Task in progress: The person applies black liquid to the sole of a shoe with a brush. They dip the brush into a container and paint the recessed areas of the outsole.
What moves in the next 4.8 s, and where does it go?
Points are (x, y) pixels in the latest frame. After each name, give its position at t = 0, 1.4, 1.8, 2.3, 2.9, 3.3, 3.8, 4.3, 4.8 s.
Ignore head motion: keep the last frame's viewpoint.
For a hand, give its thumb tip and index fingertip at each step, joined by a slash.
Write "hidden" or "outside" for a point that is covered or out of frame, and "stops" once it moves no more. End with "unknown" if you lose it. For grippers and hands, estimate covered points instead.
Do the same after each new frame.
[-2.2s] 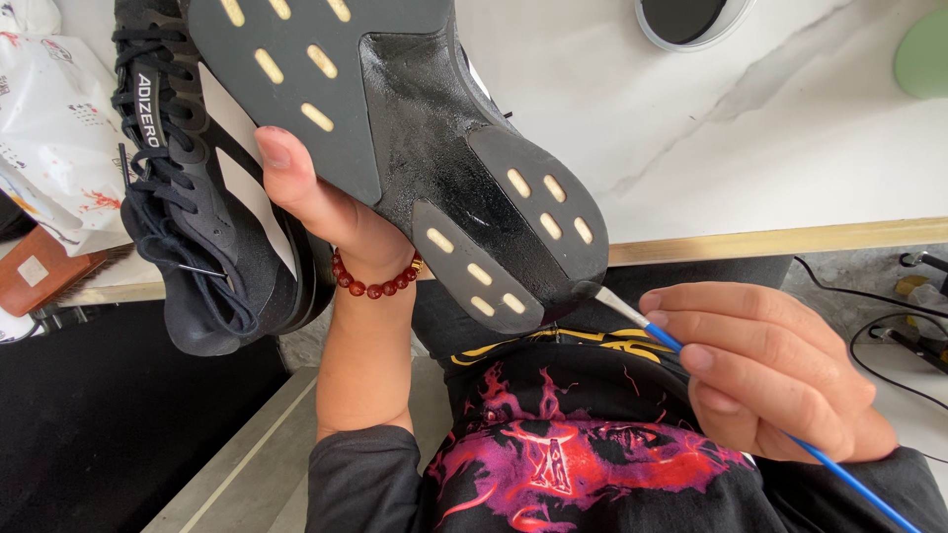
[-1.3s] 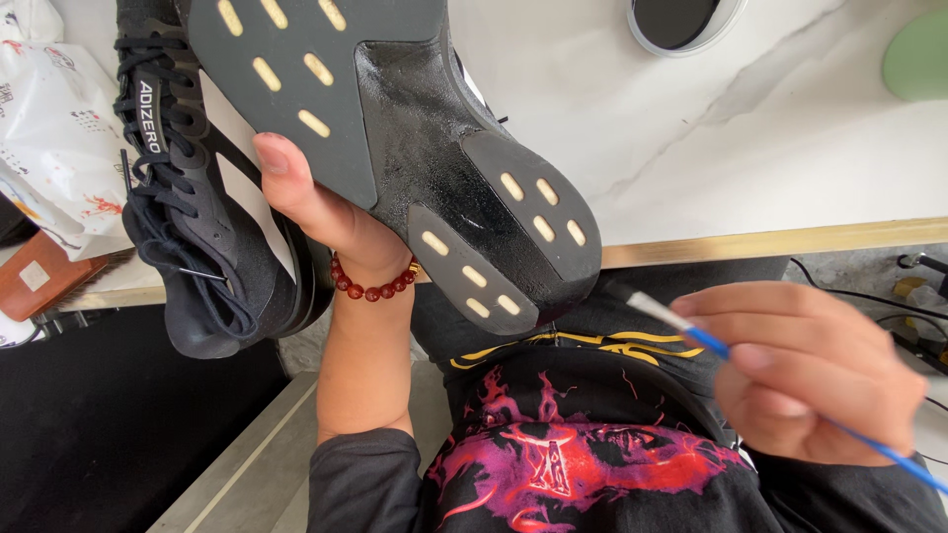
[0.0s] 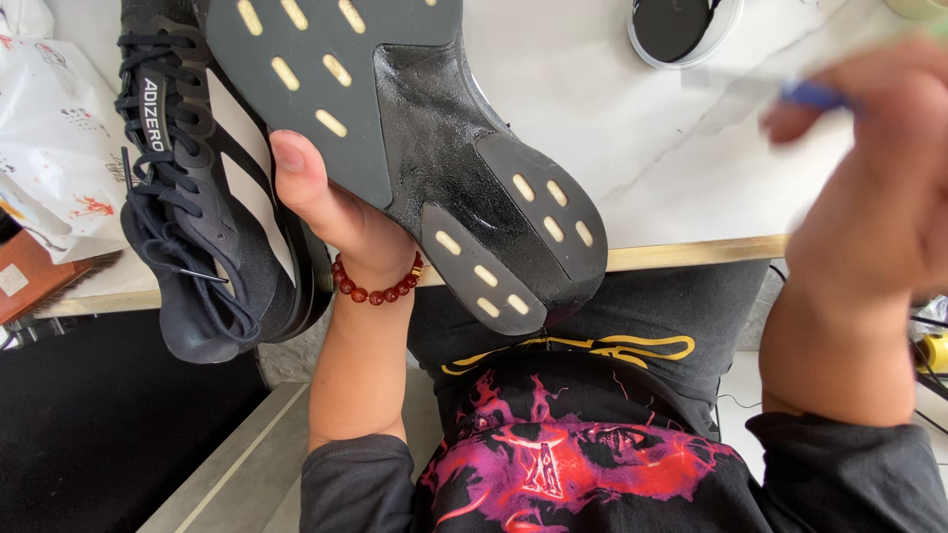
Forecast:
black running shoe with grey slotted outsole: (400, 118) (386, 124) (386, 126) (390, 125) (393, 128) (416, 120) (421, 122) (421, 127) (416, 128)
blue-handled paintbrush: (844, 101) (769, 379) (751, 399) (772, 373) (683, 427) (747, 422) (744, 366) (740, 372) (733, 322)
left hand: (274, 150)/(339, 86) (264, 163)/(338, 98) (266, 164)/(340, 106) (269, 163)/(345, 98) (269, 156)/(338, 90) (291, 143)/(362, 89) (296, 149)/(355, 90) stops
right hand: (919, 122)/(901, 114) (708, 339)/(713, 311) (699, 349)/(705, 331) (726, 341)/(722, 308) (641, 416)/(672, 375) (648, 391)/(669, 347) (636, 374)/(636, 326) (637, 383)/(635, 334) (598, 340)/(612, 301)

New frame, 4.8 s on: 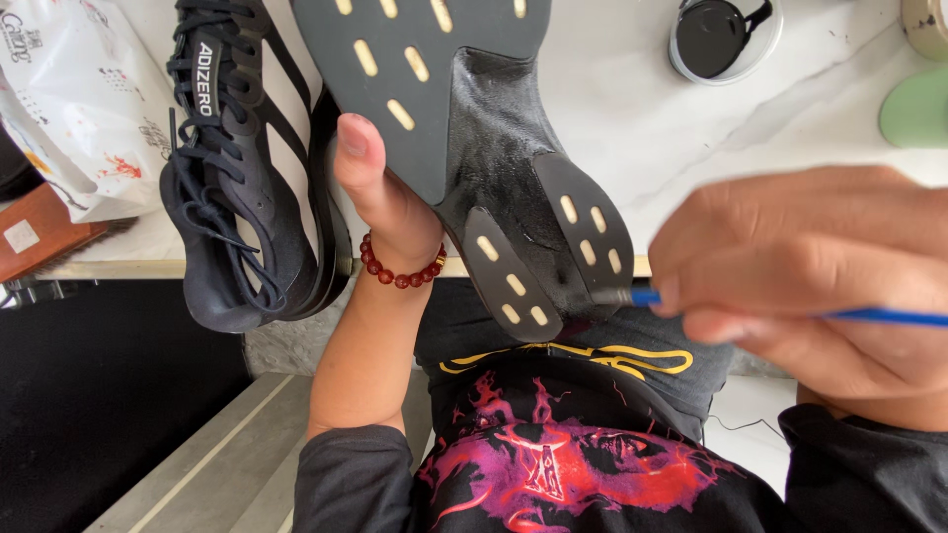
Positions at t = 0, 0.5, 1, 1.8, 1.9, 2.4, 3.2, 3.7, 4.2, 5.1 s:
black running shoe with grey slotted outsole: (461, 118) (465, 117) (466, 116) (471, 114) (471, 112) (477, 114) (474, 118) (474, 119) (483, 124) (493, 130)
blue-handled paintbrush: (807, 311) (783, 246) (758, 295) (767, 318) (753, 285) (759, 256) (743, 224) (747, 279) (728, 136) (731, 362)
left hand: (342, 129)/(407, 80) (343, 128)/(399, 62) (343, 131)/(397, 64) (347, 130)/(397, 56) (348, 129)/(405, 59) (349, 127)/(421, 69) (349, 134)/(412, 64) (353, 138)/(402, 56) (358, 151)/(407, 59) (363, 163)/outside
right hand: (666, 324)/(681, 288) (649, 251)/(665, 230) (625, 304)/(645, 274) (618, 325)/(638, 296) (601, 286)/(626, 265) (613, 265)/(627, 247) (587, 225)/(599, 206) (591, 279)/(607, 252) (576, 123)/(604, 125) (605, 376)/(633, 342)

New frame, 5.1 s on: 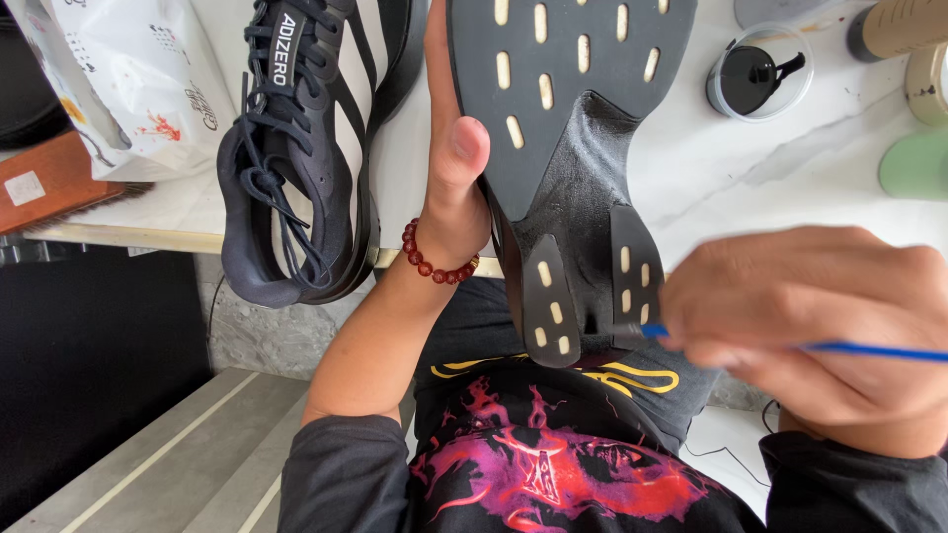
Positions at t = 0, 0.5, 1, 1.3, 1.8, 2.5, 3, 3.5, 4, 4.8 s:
black running shoe with grey slotted outsole: (570, 145) (569, 150) (590, 154) (589, 151) (587, 146) (578, 140) (575, 139) (574, 139) (576, 166) (578, 146)
blue-handled paintbrush: (807, 345) (806, 254) (820, 170) (795, 221) (813, 247) (779, 249) (769, 237) (778, 215) (785, 277) (842, 304)
left hand: (466, 154)/(461, 12) (466, 154)/(463, 7) (492, 175)/outside unknown
right hand: (689, 356)/(710, 331) (709, 262)/(712, 260) (777, 160)/(760, 173) (753, 205)/(738, 213) (795, 217)/(753, 219) (770, 233)/(731, 232) (743, 225)/(708, 228) (758, 209)/(728, 209) (776, 250)/(754, 234) (754, 257)/(736, 245)

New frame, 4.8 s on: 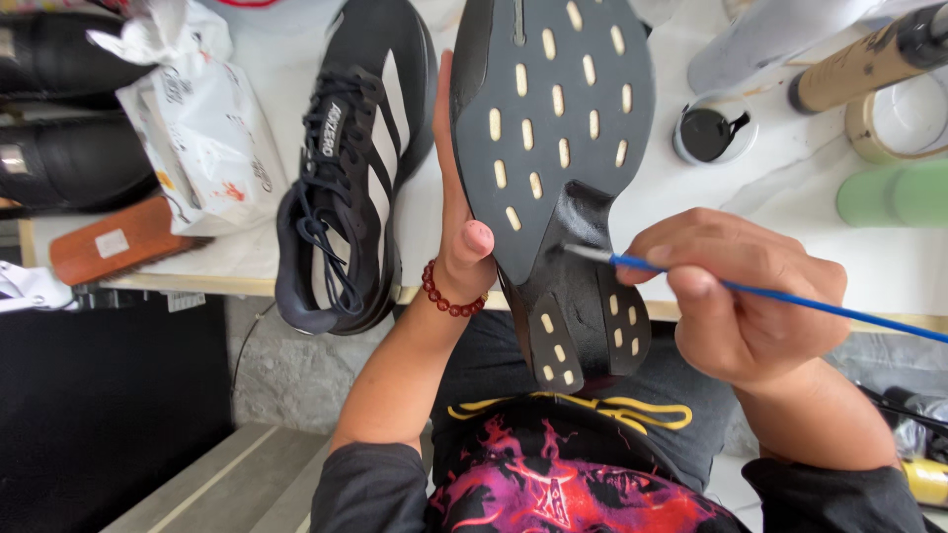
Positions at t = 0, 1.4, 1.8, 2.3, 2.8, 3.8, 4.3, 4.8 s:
blue-handled paintbrush: (758, 292) (810, 292) (821, 319) (776, 401) (722, 431) (712, 442) (773, 361) (763, 338)
left hand: (478, 236)/(451, 79) (466, 235)/(457, 65) (445, 253)/(473, 92) (453, 252)/(490, 121) (456, 246)/(497, 127) (465, 239)/(512, 139) (470, 236)/(518, 145) (469, 238)/(522, 153)
right hand: (686, 258)/(678, 255) (772, 275)/(736, 240) (801, 305)/(788, 274) (691, 339)/(694, 321) (648, 387)/(678, 359) (653, 396)/(677, 373) (722, 318)/(717, 310) (700, 303)/(709, 300)

